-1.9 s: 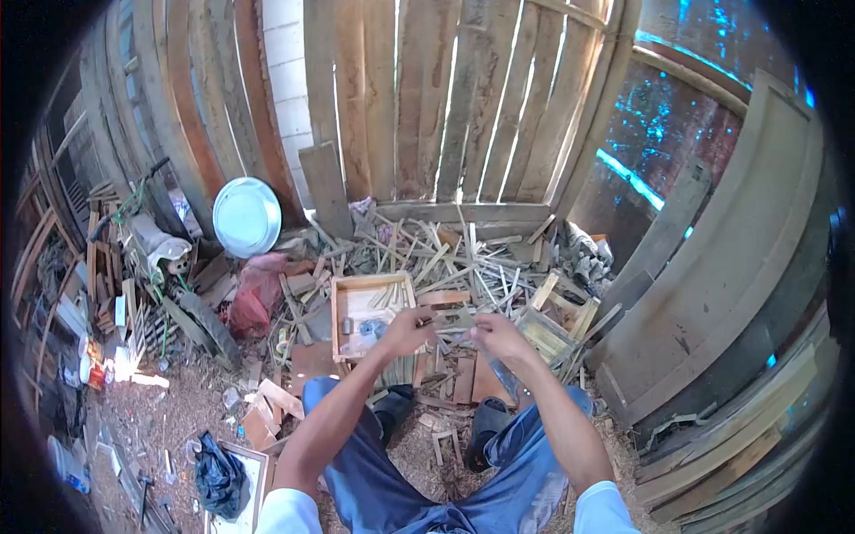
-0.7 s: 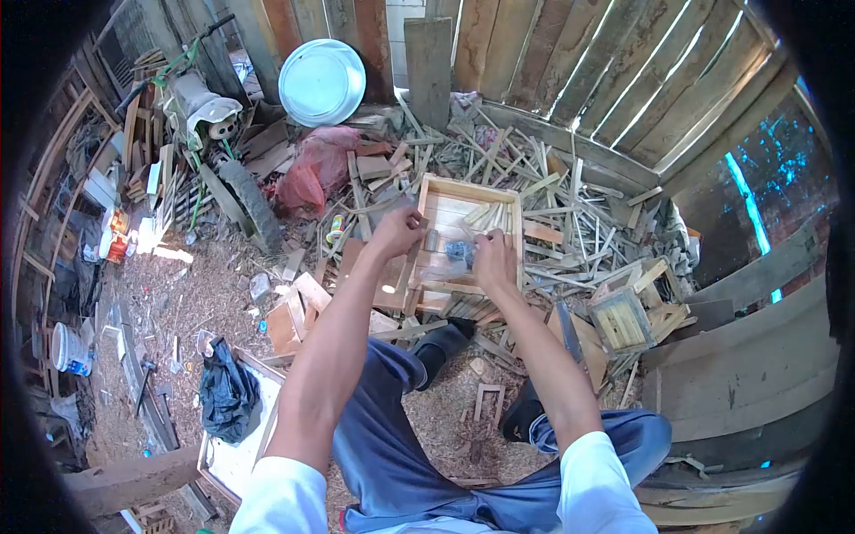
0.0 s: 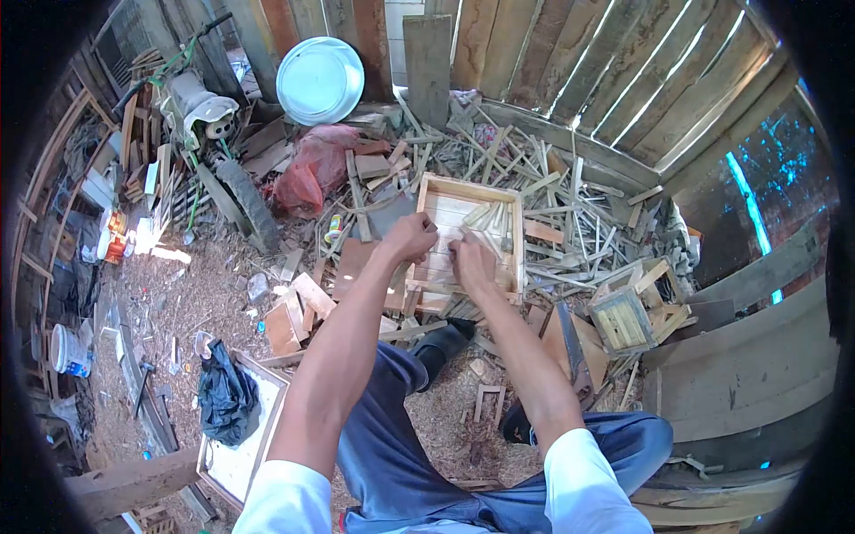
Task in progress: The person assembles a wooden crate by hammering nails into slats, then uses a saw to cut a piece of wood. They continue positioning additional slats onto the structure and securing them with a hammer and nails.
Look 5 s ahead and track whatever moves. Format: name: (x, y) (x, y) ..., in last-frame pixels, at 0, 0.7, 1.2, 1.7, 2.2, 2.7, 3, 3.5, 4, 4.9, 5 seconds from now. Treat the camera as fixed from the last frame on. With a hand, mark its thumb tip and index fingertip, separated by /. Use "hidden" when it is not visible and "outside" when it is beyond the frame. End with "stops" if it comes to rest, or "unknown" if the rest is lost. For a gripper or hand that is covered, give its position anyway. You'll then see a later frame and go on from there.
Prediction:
small slatted wooden crate: (636, 307) (636, 307) (636, 307) (636, 307) (636, 307) (636, 307) (636, 307) (636, 307) (624, 303) (595, 333) (570, 349)
short thin wooden slat: (399, 271) (410, 268) (411, 270) (477, 214) (635, 271) (638, 311) (644, 306) (651, 301) (637, 291) hidden hidden
hammer with a long wooden handle: hidden hidden hidden hidden hidden (602, 404) (602, 404) (612, 405) (653, 357) (654, 360) (638, 373)
left hand: (434, 230)/(429, 230) (434, 230)/(432, 226) (436, 230)/(432, 227) (493, 225)/(488, 223) (640, 291)/(637, 278) (639, 323)/(633, 315) (633, 326)/(633, 315) (643, 318)/(646, 314) (626, 314)/(629, 313) (608, 332)/(618, 322) (574, 354)/(581, 343)
right hand: (457, 252)/(454, 245) (467, 248)/(465, 243) (465, 257)/(465, 250) (511, 237)/(513, 239) (636, 285)/(629, 285) (674, 331)/(668, 336) (601, 398)/(604, 398) (612, 389)/(610, 397) (658, 328)/(658, 330) (655, 313)/(654, 318) (633, 328)/(632, 333)

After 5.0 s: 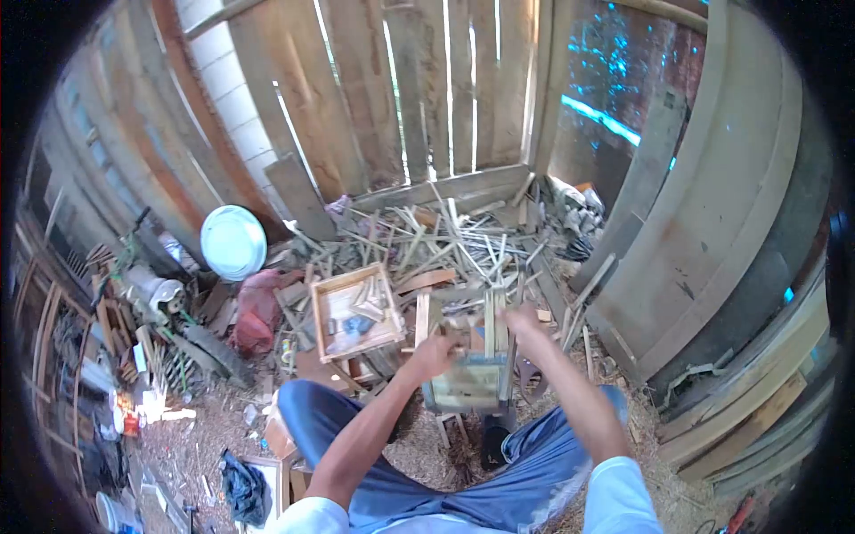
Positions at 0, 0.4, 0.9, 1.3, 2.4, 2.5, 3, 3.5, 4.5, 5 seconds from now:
small slatted wooden crate: (465, 351) (443, 384) (449, 389) (444, 396) (454, 392) (454, 393) (447, 396) stops
hammer with a long wooden handle: (513, 336) (489, 375) (494, 377) (491, 386) (498, 385) (498, 389) (487, 417) (483, 408) (504, 386) (504, 386)
left hand: (456, 352)/(459, 341) (438, 387)/(439, 373) (438, 393)/(445, 382) (437, 396)/(445, 387) (446, 398)/(450, 390) (446, 398)/(448, 393) (459, 383)/(458, 377) (465, 376)/(465, 375) (466, 354)/(462, 353) (468, 349)/(465, 348)
right hand: (495, 306)/(501, 309) (473, 350)/(484, 352) (478, 350)/(489, 356) (474, 363)/(485, 368) (487, 360)/(497, 353) (487, 364)/(501, 364) (471, 390)/(482, 388) (469, 383)/(484, 381) (509, 349)/(507, 345) (507, 349)/(505, 347)

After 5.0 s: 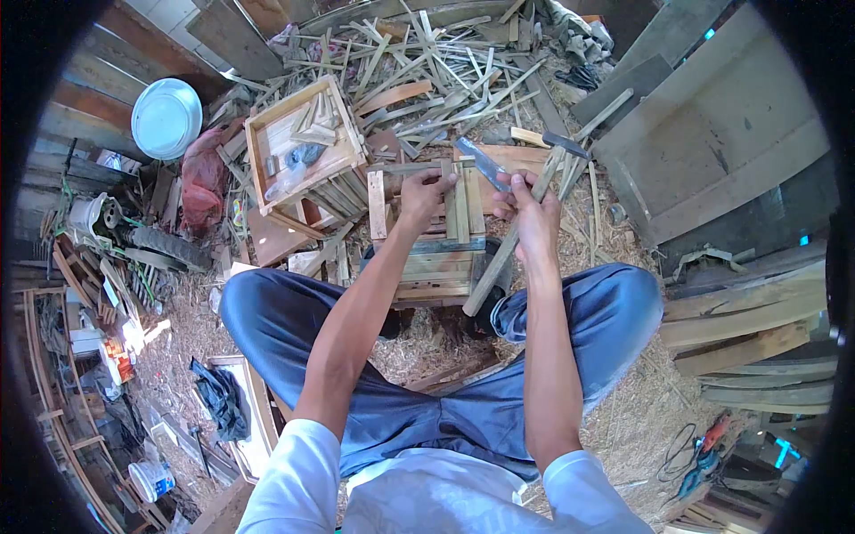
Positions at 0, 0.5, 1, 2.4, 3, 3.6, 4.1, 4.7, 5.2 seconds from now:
hammer with a long wooden handle: (517, 227) (516, 227) (511, 233) (502, 266) (488, 254) stops
left hand: (454, 172)/(450, 171) (456, 174)/(451, 173) (457, 177)/(450, 175) (435, 210)/(430, 206) (443, 203)/(442, 200) stops
right hand: (517, 171)/(511, 168) (515, 171)/(508, 169) (506, 176)/(501, 174) (479, 236)/(485, 232) (467, 240)/(478, 226) stops

